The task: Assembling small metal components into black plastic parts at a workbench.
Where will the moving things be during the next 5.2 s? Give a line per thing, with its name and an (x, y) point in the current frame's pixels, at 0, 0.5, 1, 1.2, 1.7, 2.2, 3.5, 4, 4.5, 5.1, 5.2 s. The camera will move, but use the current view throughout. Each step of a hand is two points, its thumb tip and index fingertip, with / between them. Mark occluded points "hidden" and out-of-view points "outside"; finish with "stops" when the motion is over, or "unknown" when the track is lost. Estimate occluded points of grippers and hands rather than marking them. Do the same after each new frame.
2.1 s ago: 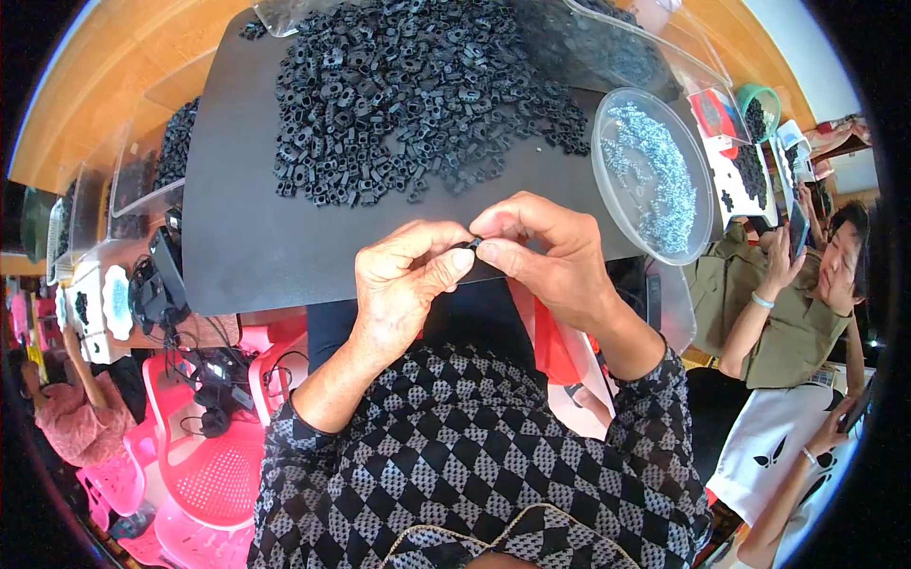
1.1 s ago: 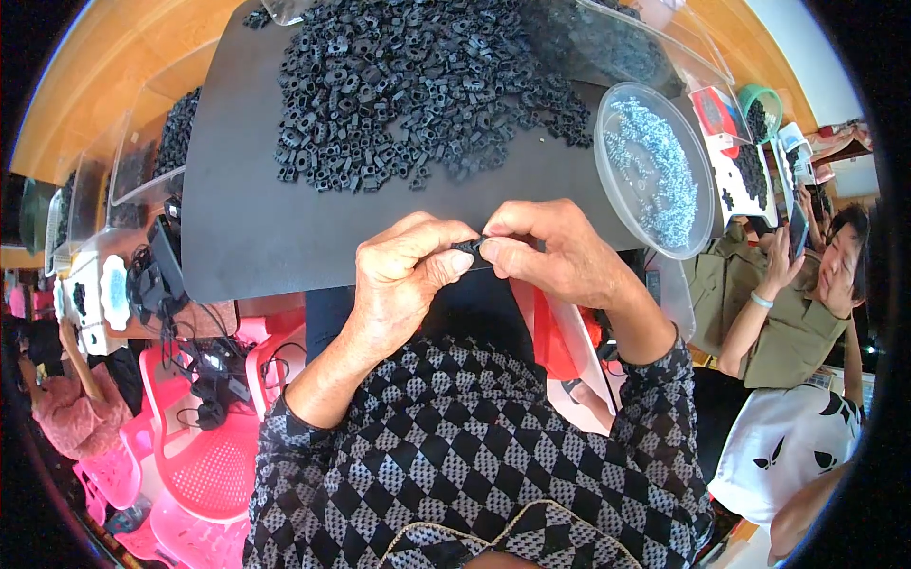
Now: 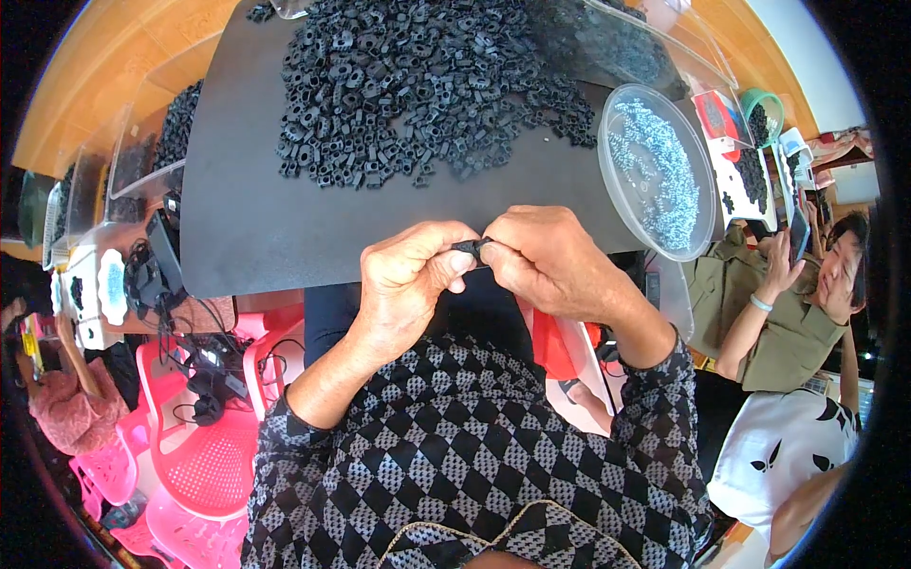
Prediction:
black plastic cord-lock housing: (467, 248) (466, 260) (464, 267) (463, 268) (463, 248) (480, 228) (674, 10) hidden hidden hidden hidden
small black plastic plunger: (483, 243) (481, 257) (478, 264) (476, 265) hidden hidden hidden hidden hidden hidden hidden
small metal spring: hidden hidden hidden hidden hidden hidden hidden hidden hidden (575, 182) (536, 184)
left hand: (472, 256)/(477, 241) (467, 266)/(472, 250) (466, 272)/(469, 259) (463, 272)/(466, 258) (460, 254)/(461, 238) (468, 223)/(480, 220) (489, 129)/(506, 114) (517, 114)/(517, 111) (501, 119)/(513, 111) (489, 170)/(495, 150) (478, 174)/(487, 157)
right hand: (490, 253)/(510, 255) (486, 272)/(505, 272) (490, 284)/(503, 277) (488, 283)/(501, 281) (487, 266)/(495, 243) (475, 247)/(491, 200) (668, 20)/(673, 1) (677, 92)/(678, 85) (623, 188)/(629, 183) (585, 199)/(595, 194) (550, 201)/(560, 196)

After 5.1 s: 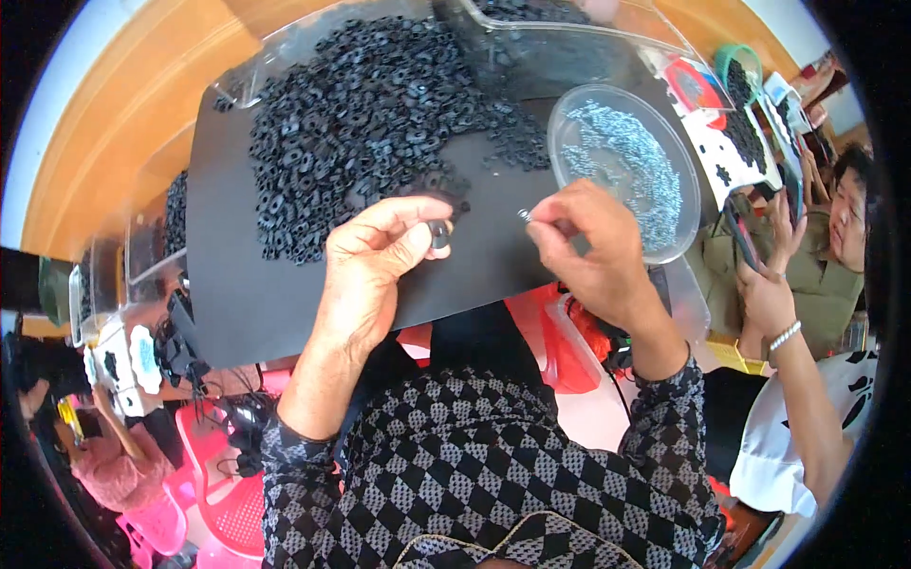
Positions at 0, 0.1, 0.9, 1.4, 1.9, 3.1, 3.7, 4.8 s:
black plastic cord-lock housing: (438, 233) (428, 238) (409, 253) (422, 273) (430, 279) (429, 272) (432, 279) (434, 289)
small metal spring: (525, 215) (485, 228) (437, 256) (434, 274) hidden hidden hidden hidden
left hand: (434, 228)/(440, 204) (425, 234)/(434, 213) (418, 261)/(410, 219) (425, 278)/(425, 256) (432, 288)/(428, 267) (434, 281)/(427, 257) (434, 291)/(431, 265) (439, 300)/(435, 282)
right hand: (540, 228)/(547, 222) (502, 241)/(510, 235) (448, 266)/(452, 259) (447, 280)/(449, 280) (446, 269)/(453, 279) (494, 182)/(501, 178) (455, 275)/(450, 259) (457, 285)/(460, 273)

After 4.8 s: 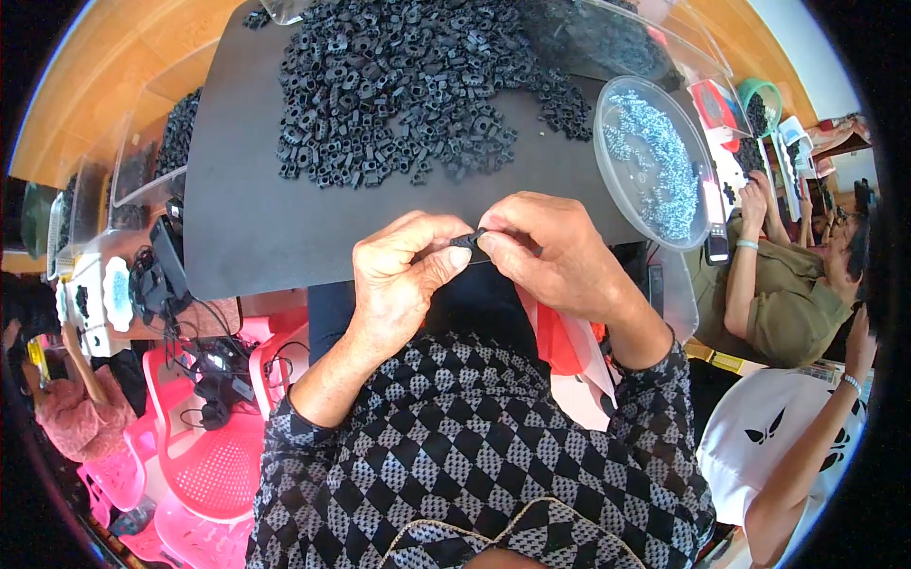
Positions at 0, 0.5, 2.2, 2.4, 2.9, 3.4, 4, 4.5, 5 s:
black plastic cord-lock housing: (464, 242) (463, 244) (460, 267) (458, 264) (453, 263) (451, 252) (465, 230) (472, 239) (478, 239)
small black plastic plunger: (480, 233) (478, 235) (475, 265) (473, 261) (467, 260) hidden hidden hidden hidden
left hand: (467, 255)/(465, 235) (462, 256)/(460, 234) (454, 271)/(461, 255) (451, 272)/(456, 254) (449, 265)/(453, 251) (444, 255)/(451, 238) (446, 225)/(462, 224) (459, 235)/(474, 247) (463, 232)/(474, 232)
right hand: (492, 241)/(495, 229) (489, 241)/(495, 243) (482, 280)/(499, 275) (479, 280)/(489, 274) (473, 280)/(483, 271) (468, 277)/(481, 266) (457, 255)/(488, 231) (469, 256)/(500, 242) (475, 248)/(489, 218)

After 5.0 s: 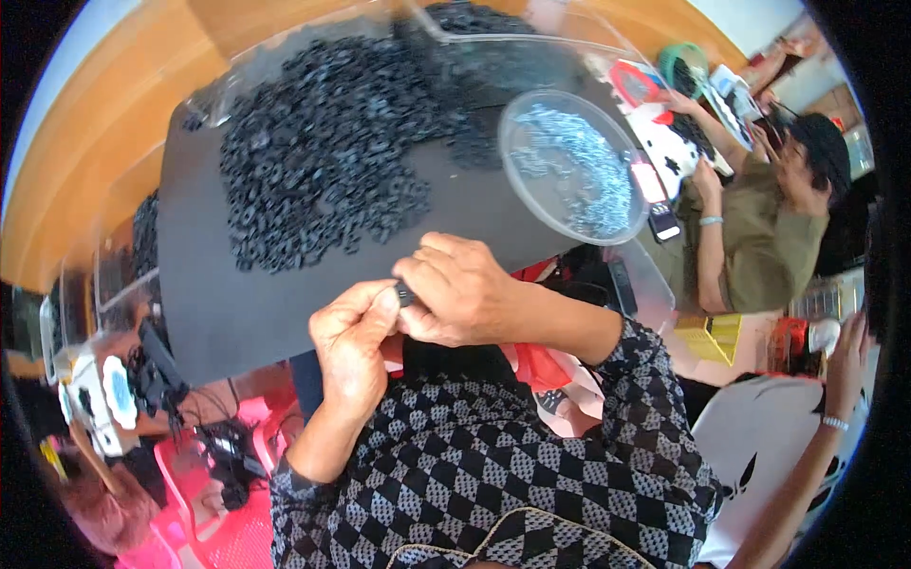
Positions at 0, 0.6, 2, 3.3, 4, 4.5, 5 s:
black plastic cord-lock housing: (404, 293) (593, 14) hidden hidden hidden hidden hidden
black plastic cord-lock housing: hidden hidden hidden (411, 251) (412, 266) (423, 263) (420, 271)
left hand: (388, 291)/(400, 288) (355, 299)/(344, 267) (420, 292)/(423, 261) (397, 248)/(401, 235) (408, 266)/(411, 251) (418, 272)/(415, 248) (424, 283)/(421, 259)
right hand: (406, 301)/(407, 273) (524, 11)/(539, 10) (465, 125)/(464, 117) (419, 267)/(417, 246) (433, 267)/(429, 249) (431, 277)/(425, 260) (437, 277)/(430, 262)

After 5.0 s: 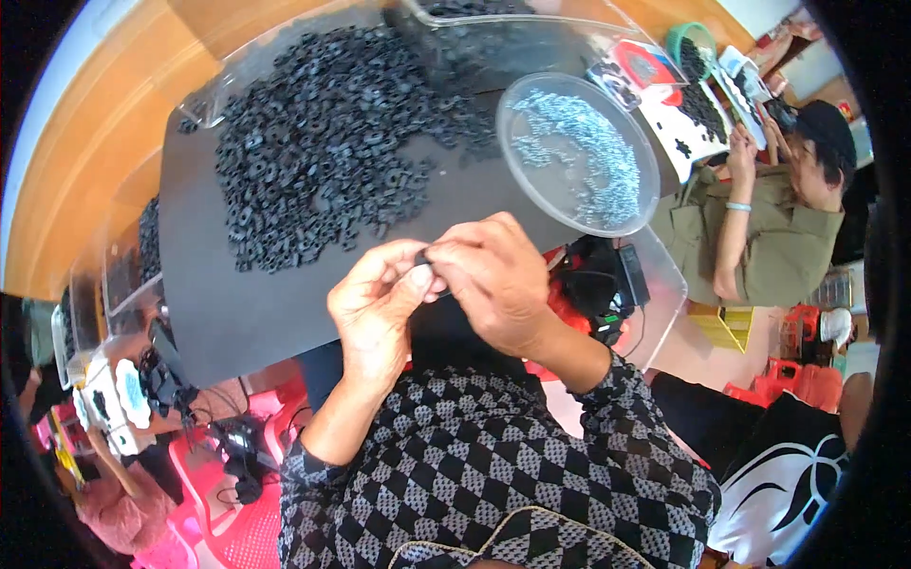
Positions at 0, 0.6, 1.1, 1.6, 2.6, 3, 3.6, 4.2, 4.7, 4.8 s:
black plastic cord-lock housing: (423, 259) (424, 273) (427, 274) (427, 266) (417, 280) (414, 281) (400, 248) (372, 252) (381, 263) (383, 265)
small metal spring: hidden hidden hidden hidden (421, 280) (418, 280) (397, 265) (374, 249) (383, 260) (385, 262)
left hand: (425, 270)/(422, 246) (428, 277)/(425, 260) (431, 280)/(428, 263) (434, 277)/(428, 259) (424, 292)/(418, 273) (421, 291)/(415, 272) (407, 257)/(396, 239) (382, 261)/(370, 240) (384, 273)/(375, 249) (385, 274)/(378, 251)
right hand: (441, 265)/(434, 250) (562, 178)/(556, 165) (542, 173)/(539, 164) (537, 194)/(538, 191) (447, 246)/(459, 247) (471, 169)/(473, 159) (426, 250)/(432, 238) (403, 274)/(407, 263) (413, 270)/(414, 266) (415, 270)/(416, 265)

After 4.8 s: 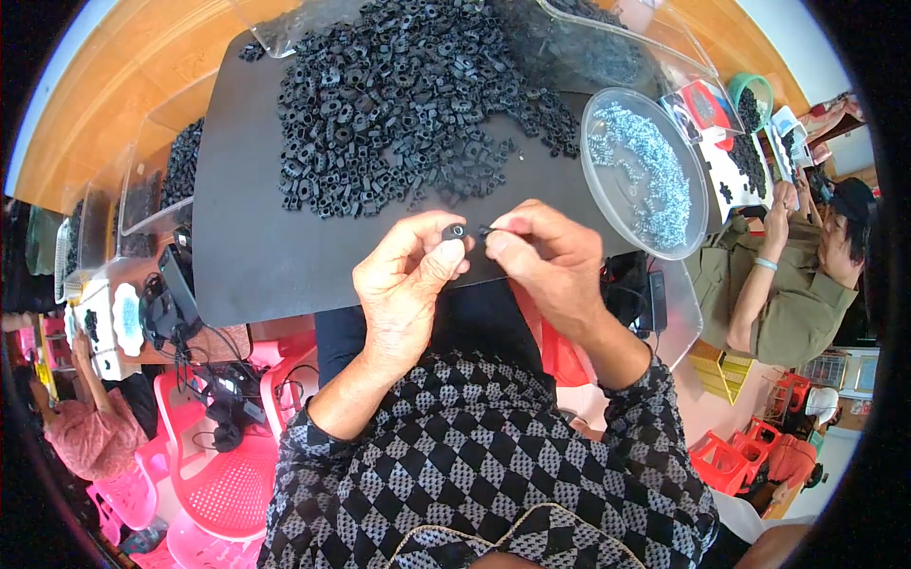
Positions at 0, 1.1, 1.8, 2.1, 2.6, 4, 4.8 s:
black plastic cord-lock housing: (454, 233) (472, 268) (467, 275) (466, 278) (467, 264) (618, 3) hidden
small black plastic plunger: (484, 232) (485, 263) (479, 270) hidden hidden hidden hidden
left hand: (456, 243)/(451, 218) (476, 278)/(479, 258) (469, 282)/(470, 267) (465, 286)/(467, 269) (467, 271)/(466, 256) (487, 199)/(508, 155) (558, 175)/(574, 126)
right hand: (484, 245)/(485, 241) (499, 262)/(508, 251) (491, 279)/(511, 278) (488, 286)/(502, 281) (473, 284)/(487, 272) (604, 9)/(630, 19) (602, 226)/(613, 223)

